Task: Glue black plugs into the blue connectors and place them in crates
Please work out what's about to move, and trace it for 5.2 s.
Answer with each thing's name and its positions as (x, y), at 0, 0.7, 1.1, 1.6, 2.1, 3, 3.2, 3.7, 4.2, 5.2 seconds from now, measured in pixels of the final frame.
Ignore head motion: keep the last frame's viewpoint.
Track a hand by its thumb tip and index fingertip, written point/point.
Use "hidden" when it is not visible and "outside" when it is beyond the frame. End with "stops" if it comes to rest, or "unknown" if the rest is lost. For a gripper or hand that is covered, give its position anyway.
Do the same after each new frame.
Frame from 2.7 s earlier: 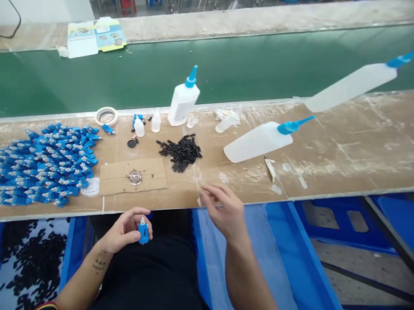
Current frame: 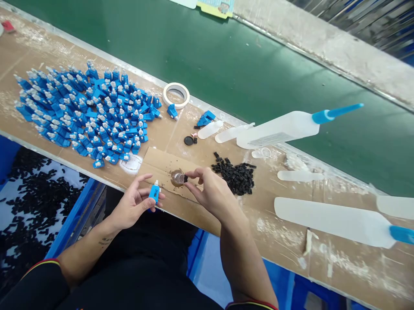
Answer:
blue connector with white tip: (154, 195) (176, 201) (176, 204) (169, 194) (161, 218) (166, 226) (159, 231) (204, 275) (196, 265) hidden
small black plug: (184, 178) (199, 207) (185, 207) hidden hidden hidden hidden hidden hidden hidden
left hand: (156, 198)/(152, 176) (184, 219)/(173, 199) (187, 225)/(174, 202) (177, 202)/(169, 198) (166, 230)/(160, 217) (171, 229)/(162, 224) (163, 228)/(157, 229) (197, 281)/(206, 269) (193, 256)/(199, 249) (98, 173)/(82, 164)
right hand: (187, 181)/(190, 177) (197, 213)/(219, 209) (183, 212)/(190, 212) (173, 208)/(173, 202) (165, 219)/(162, 210) (177, 224)/(170, 221) (170, 230)/(166, 234) (220, 291)/(208, 291) (198, 267)/(193, 269) (246, 222)/(253, 222)

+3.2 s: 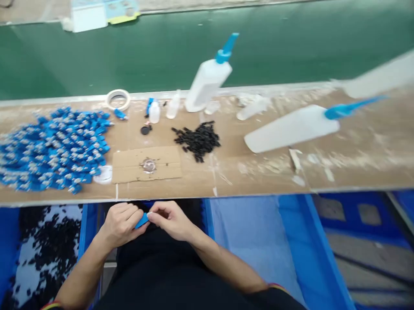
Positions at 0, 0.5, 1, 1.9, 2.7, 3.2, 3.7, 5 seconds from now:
blue connector with white tip: (142, 220) (208, 241) (218, 238) hidden hidden hidden hidden hidden
blue connector with white tip: hidden hidden hidden (73, 194) (88, 210) (127, 202) (127, 203) (121, 189)
small black plug: hidden hidden hidden hidden hidden (134, 196) (140, 193) (155, 163)
left hand: (147, 217)/(142, 220) (205, 249)/(209, 234) (194, 229)/(199, 220) (77, 199)/(59, 198) (86, 205)/(89, 204) (137, 198)/(143, 199) (138, 196)/(140, 190) (123, 193)/(117, 180)
right hand: (146, 214)/(150, 220) (225, 247)/(219, 254) (220, 239)/(217, 243) (213, 175)/(218, 172) (169, 132)/(167, 132) (141, 197)/(131, 201) (144, 196)/(139, 199) (157, 166)/(155, 165)

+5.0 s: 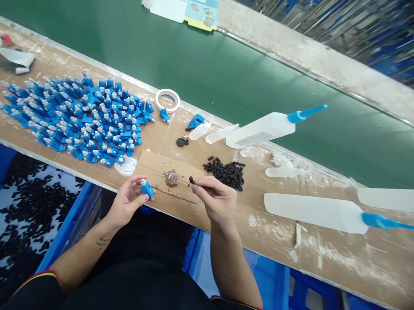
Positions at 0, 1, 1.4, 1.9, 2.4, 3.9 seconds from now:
blue connector with white tip: (147, 189) (170, 200) (168, 202) (173, 209) (164, 211) (199, 255)
small black plug: (191, 180) (176, 199) hidden hidden hidden hidden
left hand: (148, 195)/(146, 178) (173, 208)/(173, 193) (173, 210)/(172, 198) (175, 224)/(169, 190) (166, 215)/(164, 207) unknown
right hand: (192, 184)/(192, 183) (180, 202)/(176, 203) (170, 211)/(171, 200) (168, 207)/(173, 202) (165, 212)/(162, 208) (202, 258)/(197, 261)

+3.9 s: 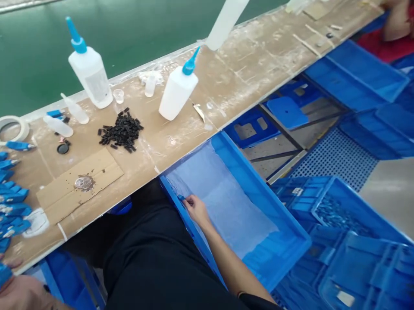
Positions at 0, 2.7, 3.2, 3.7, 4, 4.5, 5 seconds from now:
blue connector with white tip: hidden hidden (71, 250) (39, 256) (44, 243) (47, 235) (52, 230)
small black plug: hidden hidden hidden (93, 178) (85, 187) (80, 192) (75, 192)

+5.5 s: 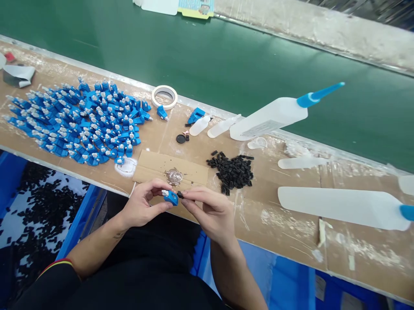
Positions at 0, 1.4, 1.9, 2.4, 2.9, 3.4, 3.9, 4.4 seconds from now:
blue connector with white tip: (171, 197) (179, 217) (172, 227) (183, 246) (230, 232) hidden hidden hidden
left hand: (173, 206)/(173, 190) (176, 220)/(182, 203) (169, 230)/(172, 219) (189, 241)/(180, 242) (191, 228)/(190, 231) (190, 227)/(187, 228) (185, 232)/(182, 228) (115, 165)/(112, 155)
right hand: (182, 200)/(180, 198) (176, 215)/(182, 209) (171, 232)/(173, 219) (193, 255)/(191, 247) (232, 235)/(230, 234) (223, 222)/(214, 221) (231, 233)/(223, 231) (233, 194)/(231, 191)

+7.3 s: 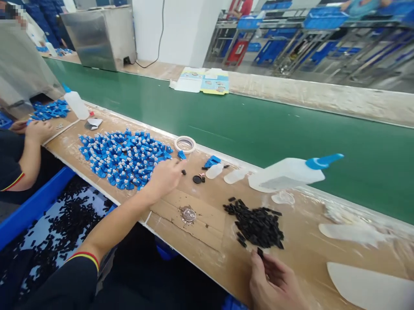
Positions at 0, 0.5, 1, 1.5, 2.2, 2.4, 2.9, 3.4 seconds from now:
blue connector with white tip: hidden hidden (129, 206) (155, 239) (159, 226) (159, 231) (159, 239) (152, 229)
small black plug: (261, 253) (237, 240) (205, 239) (172, 238) (174, 233) (171, 239) (171, 238) hidden
left hand: (176, 173)/(183, 166) (143, 191)/(143, 185) (124, 201)/(129, 201) (170, 238)/(173, 234) (174, 233)/(176, 233) (172, 235)/(172, 239) (172, 237)/(175, 242) (167, 231)/(164, 230)
right hand: (254, 250)/(264, 253) (230, 243)/(242, 245) unknown

